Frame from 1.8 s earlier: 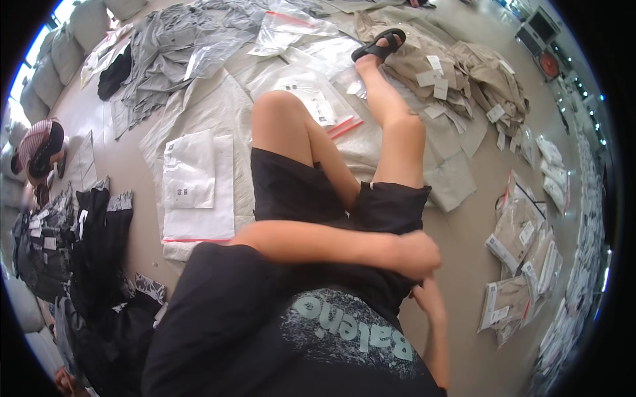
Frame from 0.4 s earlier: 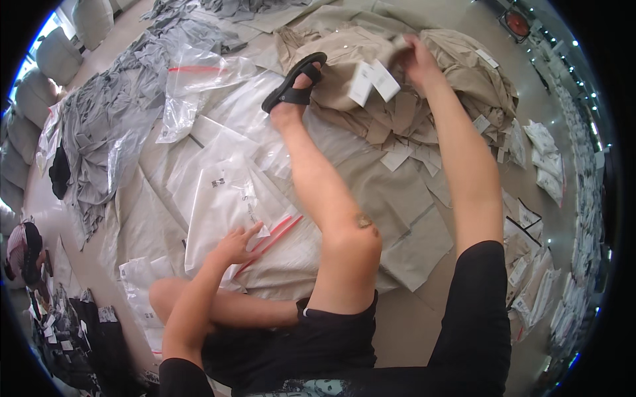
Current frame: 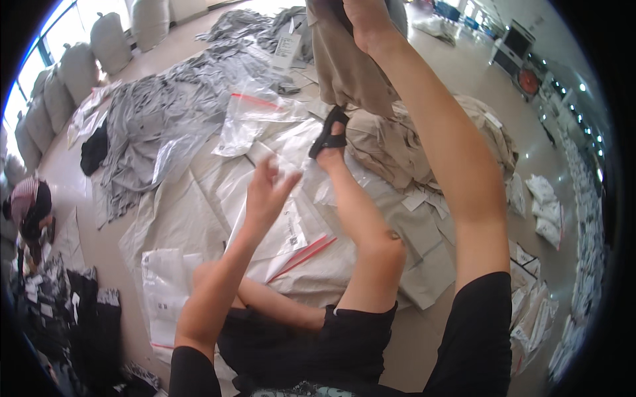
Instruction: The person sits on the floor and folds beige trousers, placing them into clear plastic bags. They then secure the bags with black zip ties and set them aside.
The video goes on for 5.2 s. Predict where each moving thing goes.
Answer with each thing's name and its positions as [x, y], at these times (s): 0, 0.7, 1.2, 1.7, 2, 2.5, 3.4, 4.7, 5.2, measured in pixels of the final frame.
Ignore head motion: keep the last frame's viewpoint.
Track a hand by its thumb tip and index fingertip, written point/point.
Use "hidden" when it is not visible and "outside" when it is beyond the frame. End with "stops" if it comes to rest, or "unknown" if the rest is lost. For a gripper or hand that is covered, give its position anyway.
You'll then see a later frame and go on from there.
beige jacket with paper tags: [346, 60] [207, 235] [193, 177] [254, 207] [243, 195] [244, 188] [247, 209] [253, 206] [263, 194]
left hand: [299, 177]/[272, 156] [164, 181]/[170, 174] [101, 193]/[96, 184] [109, 232]/[108, 225] [110, 105]/[110, 102] [206, 243]/[202, 228] [194, 268]/[197, 263] [257, 121]/[269, 126] [229, 259]/[230, 240]
right hand: outside [243, 225]/[238, 179] [280, 90]/[269, 78] [394, 82]/[393, 81] [299, 57]/[310, 57] [291, 230]/[288, 200] [362, 216]/[358, 214] [288, 169]/[280, 164] [330, 168]/[317, 163]

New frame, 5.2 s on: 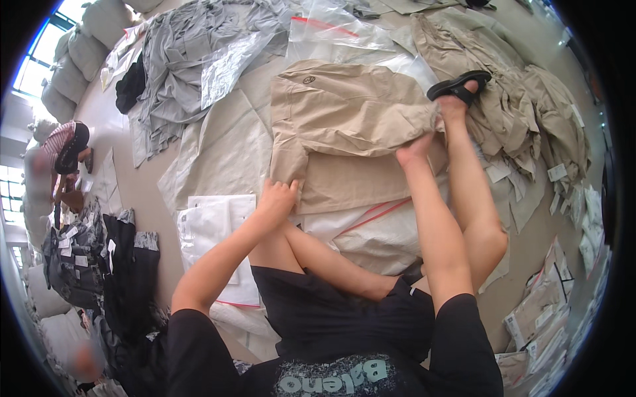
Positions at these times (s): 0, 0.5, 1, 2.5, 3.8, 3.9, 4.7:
beige jacket with paper tags: [343, 134] [356, 130] [348, 130] [335, 138] [328, 156] [325, 155] [323, 155]
left hand: [289, 204]/[293, 182] [338, 198]/[344, 184] [301, 99]/[297, 87] [326, 171]/[327, 176] [309, 125]/[296, 128] [307, 124]/[294, 125] [314, 108]/[298, 115]
right hand: [423, 113]/[406, 104] [473, 72]/[433, 56] [364, 166]/[350, 154] [391, 149]/[396, 118] [354, 207]/[353, 210] [354, 209]/[353, 213] [349, 188]/[357, 176]

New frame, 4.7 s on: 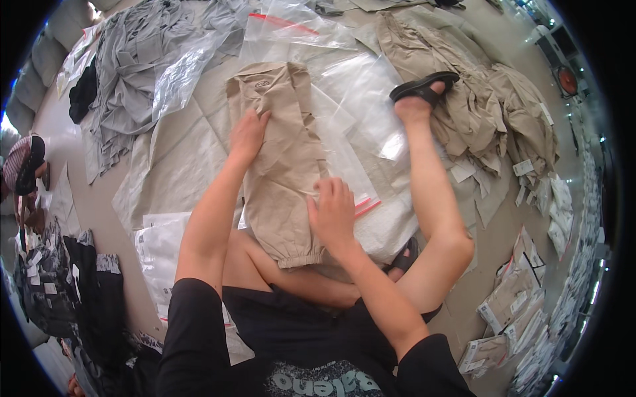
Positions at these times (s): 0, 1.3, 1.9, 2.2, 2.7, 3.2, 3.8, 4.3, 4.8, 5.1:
beige jacket with paper tags: [281, 164] [276, 147] [297, 187] [289, 187] [300, 184] [301, 177] [294, 183] [289, 181] [297, 183] [293, 185]
left hand: [271, 113]/[254, 120] [292, 171]/[291, 147] [236, 176]/[239, 177] [258, 178]/[248, 187] [257, 180]/[246, 186] [247, 173]/[255, 177] [264, 182]/[250, 184] [265, 194]/[255, 186] [277, 196]/[268, 195] [282, 202]/[262, 192]
right hand: [311, 200]/[319, 186] [281, 79]/[277, 75] [344, 169]/[347, 145] [313, 180]/[321, 159] [259, 171]/[273, 150] [269, 199]/[270, 181] [318, 181]/[343, 163] [311, 179]/[332, 163] [314, 192]/[324, 177] [310, 194]/[324, 181]

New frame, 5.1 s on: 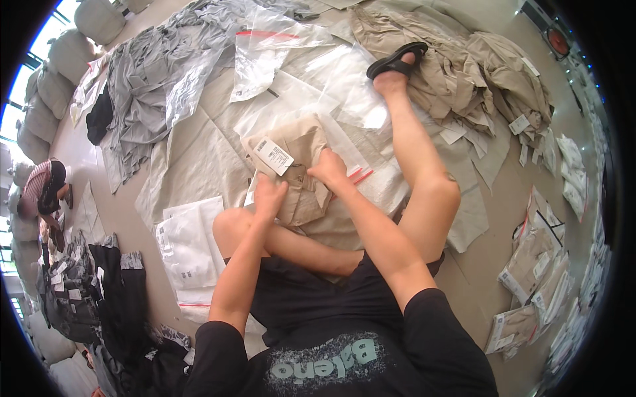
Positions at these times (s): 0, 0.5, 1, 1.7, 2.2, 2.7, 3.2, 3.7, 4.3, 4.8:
beige jacket with paper tags: [293, 167] [291, 153] [317, 139] [371, 147] [356, 157] [357, 159] [351, 167] [319, 190] [288, 231] [288, 255]
clear plastic bag with black zipper: hidden hidden [288, 165] [297, 149] [282, 152] [217, 170] [221, 169] [212, 184] [216, 210] [249, 197]
left hand: [285, 182]/[267, 176] [321, 191]/[305, 171] [276, 212]/[274, 209] [268, 154]/[266, 150] [240, 171]/[238, 169] [276, 154]/[270, 140] [247, 182]/[247, 181] [270, 179]/[270, 173] [280, 208]/[290, 200] [233, 186]/[233, 178]
right hand: [309, 172]/[321, 161] [284, 172]/[321, 143] [318, 142]/[326, 131] [377, 147]/[375, 131] [363, 159]/[364, 142] [363, 155]/[360, 142] [351, 169]/[348, 156] [341, 203]/[333, 178] [318, 249]/[292, 207] [323, 261]/[295, 236]

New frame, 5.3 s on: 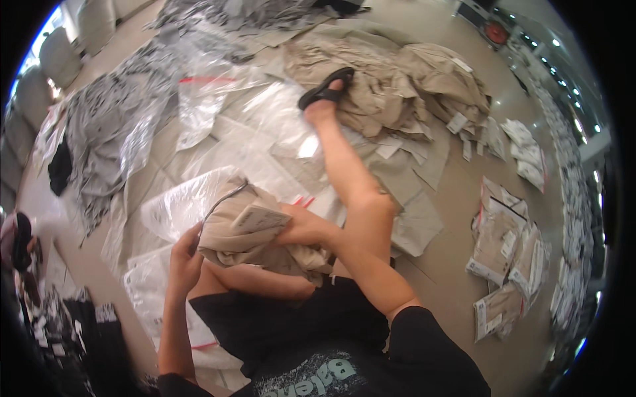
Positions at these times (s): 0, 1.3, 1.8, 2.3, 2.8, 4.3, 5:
beige jacket with paper tags: [250, 230] [260, 224] [258, 230] [258, 241] [255, 230] [256, 237] [248, 230]
clear plastic bag with black zipper: [194, 201] [217, 185] [231, 179] [225, 194] [222, 197] [224, 206] [221, 185]
left hand: [205, 242]/[205, 224] [200, 213]/[200, 204] [215, 216]/[211, 198] [216, 220]/[222, 211] [225, 238]/[220, 233] [230, 245]/[231, 240] [216, 230]/[200, 226]
right hand: [270, 246]/[258, 220] [262, 236]/[271, 206] [261, 244]/[264, 212] [261, 252]/[277, 217] [260, 237]/[280, 203] [255, 275]/[261, 231] [263, 221]/[262, 209]

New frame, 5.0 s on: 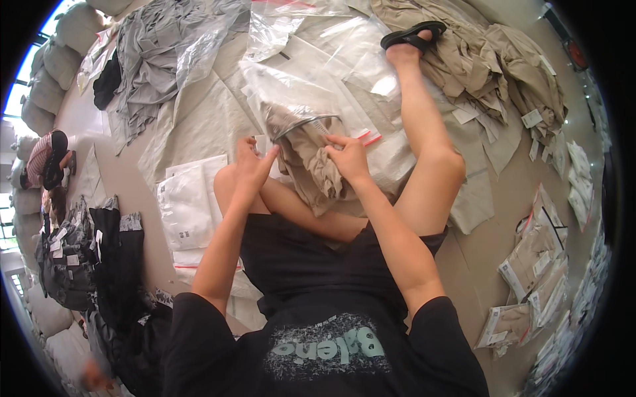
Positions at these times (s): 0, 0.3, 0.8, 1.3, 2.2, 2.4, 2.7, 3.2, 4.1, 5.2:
beige jacket with paper tags: [306, 154] [306, 142] [309, 136] [318, 119] [310, 100] [305, 84] [315, 104] [317, 106] [325, 110] [262, 115]
clear plastic bag with black zipper: [288, 101] [294, 91] [293, 79] [308, 93] [314, 102] [308, 93] [317, 107] [316, 107] [326, 113] [268, 111]
left hand: [272, 148]/[255, 140] [290, 140]/[293, 136] [290, 122]/[280, 111] [287, 150]/[285, 144] [323, 183]/[318, 170] [303, 160]/[295, 158] [303, 165]/[295, 173] [308, 161]/[300, 159] [310, 166]/[309, 162] [225, 94]/[228, 83]
right hand: [325, 147]/[327, 135] [317, 145]/[316, 138] [308, 152]/[319, 140] [323, 131]/[323, 128] [314, 128]/[323, 104] [306, 125]/[328, 92] [336, 124]/[346, 107] [297, 152]/[290, 138] [337, 158]/[351, 133] [326, 109]/[316, 94]

